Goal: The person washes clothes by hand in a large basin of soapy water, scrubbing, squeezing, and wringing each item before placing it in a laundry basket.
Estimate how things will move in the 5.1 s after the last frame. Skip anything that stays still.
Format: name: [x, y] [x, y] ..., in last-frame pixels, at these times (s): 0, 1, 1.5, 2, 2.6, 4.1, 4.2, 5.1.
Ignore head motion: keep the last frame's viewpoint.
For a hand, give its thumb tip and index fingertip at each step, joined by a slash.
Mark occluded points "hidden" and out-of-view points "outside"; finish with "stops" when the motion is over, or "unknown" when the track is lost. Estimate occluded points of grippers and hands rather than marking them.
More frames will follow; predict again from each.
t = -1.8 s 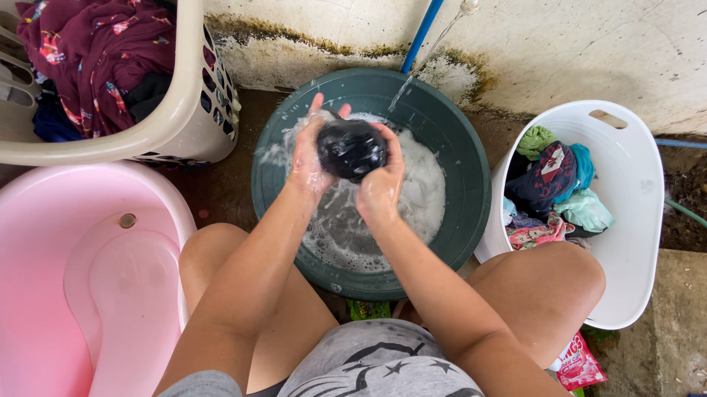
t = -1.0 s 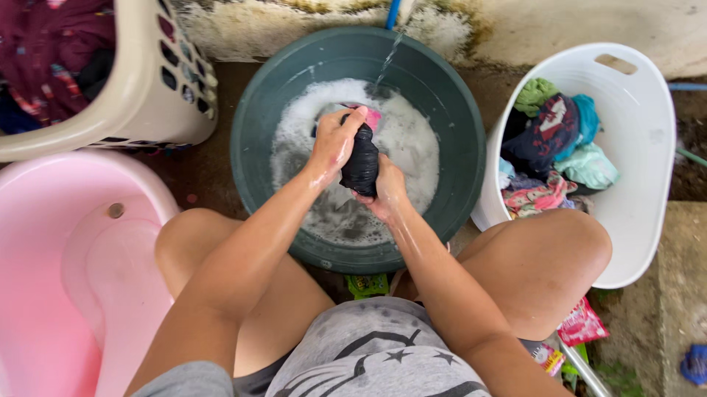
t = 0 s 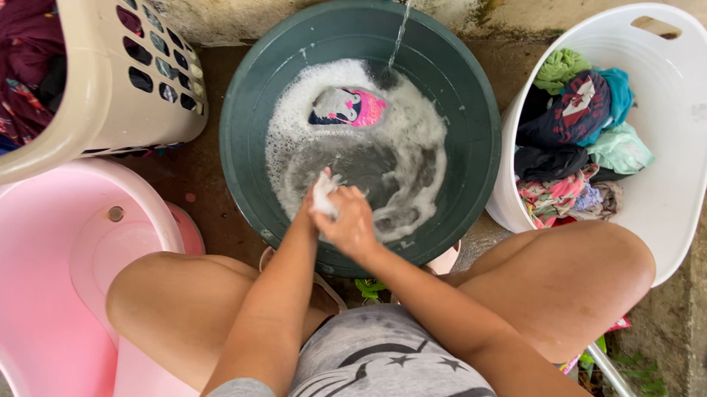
white garment: [325, 195] [324, 187] [338, 213] [376, 159] [374, 152] [650, 76] stops
gray garment with pink penguin print: [347, 108] [347, 108] [347, 108] [347, 108] [347, 108] [346, 187] [363, 172] [333, 152]
left hand: [323, 173]/[322, 184] [325, 209]/[333, 187] [327, 224]/[328, 186] [366, 186]/[361, 162] [364, 130]/[364, 128] [343, 171]/[355, 169] [344, 153]/[360, 149] [308, 173]/[315, 147]
right hand: [319, 204]/[324, 195] [366, 220]/[354, 206] [350, 220]/[350, 216] [405, 147]/[390, 138] [386, 128]/[376, 131] [323, 193]/[325, 191] [378, 135]/[377, 137] [356, 185]/[347, 181]

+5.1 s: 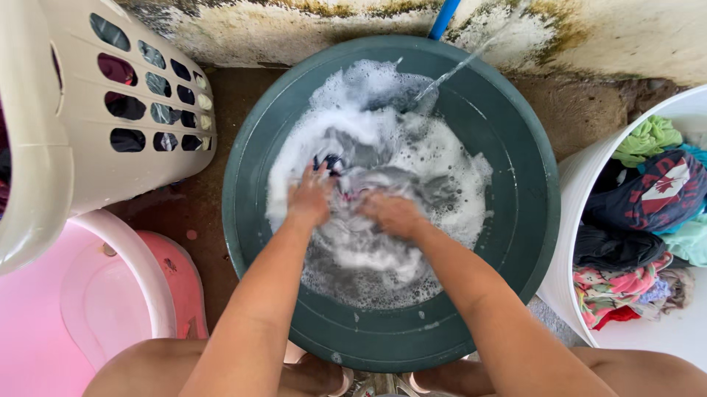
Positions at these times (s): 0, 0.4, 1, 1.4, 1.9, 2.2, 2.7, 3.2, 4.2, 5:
gray garment with pink penguin print: [351, 187] [379, 235] [380, 234] [416, 223] [377, 195] [399, 200] outside outside stops
maroon floral garment: [4, 165] [4, 165] [4, 165] [4, 165] [4, 165] [4, 165] [4, 165] outside [410, 150] [376, 149]
large black garment: outside outside outside outside outside outside outside outside [415, 245] [354, 196]
left hand: [321, 207]/[332, 177] [340, 268]/[341, 245] [362, 240]/[355, 206] [409, 258]/[397, 206] [360, 182]/[371, 172] [391, 204]/[395, 194] [324, 192]/[323, 160] outside [371, 190]/[377, 96] [356, 191]/[348, 167]
right hand: [374, 222]/[364, 215] [424, 258]/[424, 239] [419, 227]/[414, 219] [455, 206]/[441, 183] [402, 218]/[389, 210] [415, 172]/[393, 170] outside [388, 208]/[389, 190] [459, 133]/[468, 130] [392, 195]/[408, 170]

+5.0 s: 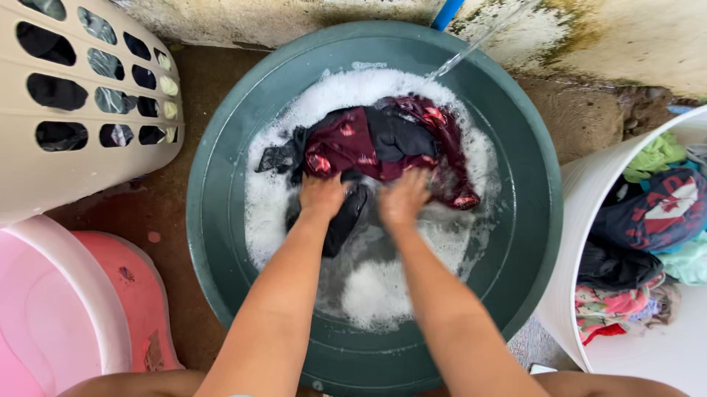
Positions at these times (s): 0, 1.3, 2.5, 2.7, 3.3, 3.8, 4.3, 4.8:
maroon floral garment: [370, 143] [369, 311] [346, 214] [350, 200] [378, 305] outside [383, 236] [351, 233]
left hand: [347, 187]/[340, 161] [371, 223]/[390, 237] [307, 227]/[306, 215] [326, 242]/[330, 226] [357, 308]/[375, 300] [268, 218]/[314, 218] [352, 217]/[351, 201] [326, 267]/[311, 214]
right hand: [384, 193]/[402, 168] [323, 354]/[334, 329] [394, 226]/[397, 210] [380, 230]/[381, 209] [346, 268]/[351, 225] [295, 339]/[288, 309] [399, 180]/[401, 165] [368, 274]/[366, 257]

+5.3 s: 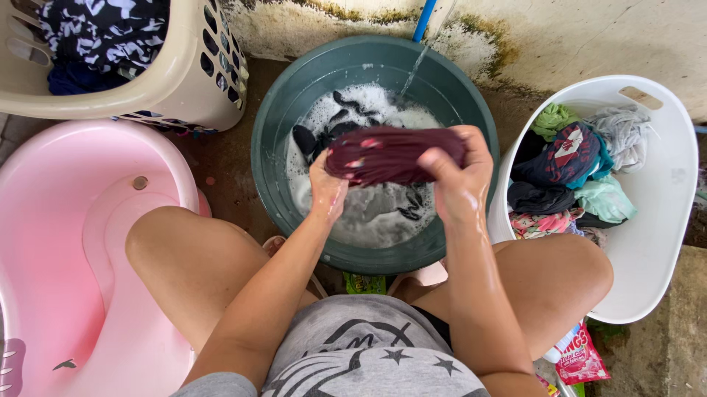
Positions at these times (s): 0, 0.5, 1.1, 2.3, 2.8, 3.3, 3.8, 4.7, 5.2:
maroon floral garment: [393, 156] [413, 147] [368, 130] [630, 166] stops
large black garment: [337, 130] [337, 130] [337, 130] [355, 151] [349, 177] [377, 178] [374, 146] [374, 202] [378, 140]
left hand: [356, 162]/[354, 148] [391, 186]/[390, 159] [381, 136]/[370, 111] [327, 190]/[318, 165] [348, 191]/[343, 190] [357, 150]/[360, 147] [331, 121]/[324, 114] [321, 184]/[324, 170] [336, 122]/[335, 131]
right hand: [416, 158]/[431, 139] [469, 124]/[447, 99] [397, 94]/[389, 92] [382, 173]/[399, 158] [349, 226]/[356, 218] [402, 129]/[412, 142] [406, 134]/[433, 116] [402, 193]/[417, 197] [428, 99]/[424, 100]

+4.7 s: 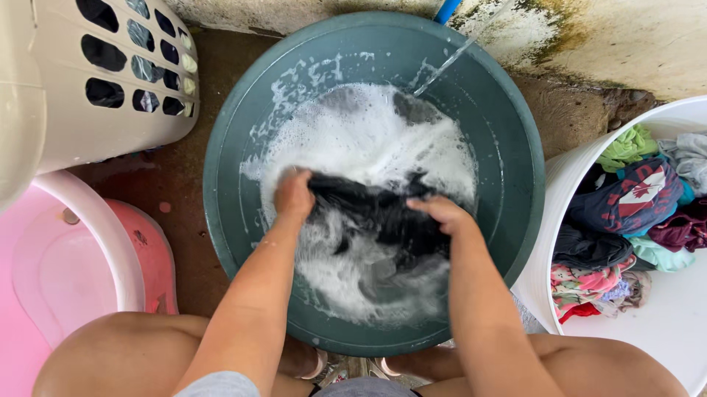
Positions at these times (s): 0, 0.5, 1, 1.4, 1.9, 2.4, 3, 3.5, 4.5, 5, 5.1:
large black garment: [376, 212] [384, 158] [528, 105] [372, 147] [355, 151] [376, 158] [363, 206] hidden [560, 189] [434, 165] [417, 169]
left hand: [312, 193]/[315, 175] [327, 129]/[327, 137] outside [295, 160]/[295, 142] [310, 191]/[311, 183] [325, 204]/[312, 180] [327, 213]/[313, 195] unknown
right hand: [409, 201]/[426, 199] [456, 104]/[449, 103] outside [471, 163]/[485, 133] [400, 194]/[401, 192] [411, 218]/[412, 209] [397, 215]/[402, 189] unknown

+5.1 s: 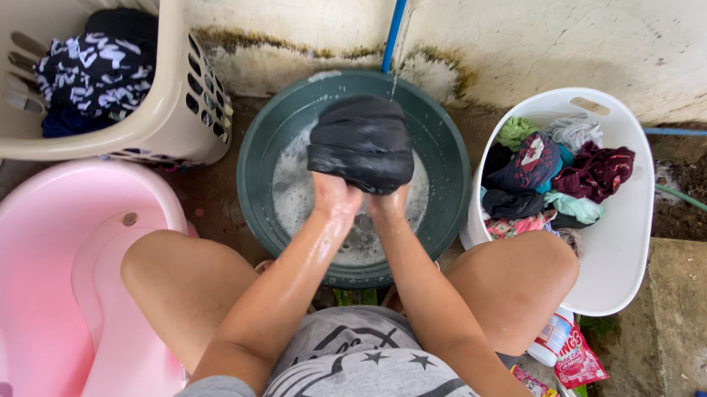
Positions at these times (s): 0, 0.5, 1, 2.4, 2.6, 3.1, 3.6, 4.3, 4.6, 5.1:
large black garment: [361, 143] [314, 163] [335, 177] [605, 146] [570, 205] stops
black-and-white patterned garment: [95, 74] [95, 74] [95, 74] [95, 74] [95, 74] [82, 70] [252, 104] [354, 156] [356, 164] [356, 164]
black garment with white stripe: [124, 25] [124, 25] [124, 25] [124, 25] [124, 25] [124, 25] [124, 25] [133, 54] [118, 63] [299, 150]
left hand: [330, 143]/[342, 133] [277, 137]/[322, 135] [306, 154]/[330, 153] [343, 119]/[343, 105] [266, 78]/[265, 62] [122, 77]/[81, 52] [267, 107]/[245, 81] [150, 94]/[159, 77] [166, 55]/[153, 59] [412, 237]/[392, 224]
right hand: [387, 159]/[392, 145] [324, 174]/[324, 150] [354, 167]/[354, 154] [567, 184]/[560, 167] [495, 147]/[480, 145] [340, 195]/[336, 196] [341, 108]/[297, 95] [417, 167]/[426, 162] [335, 179]/[338, 164] [249, 131]/[244, 124]

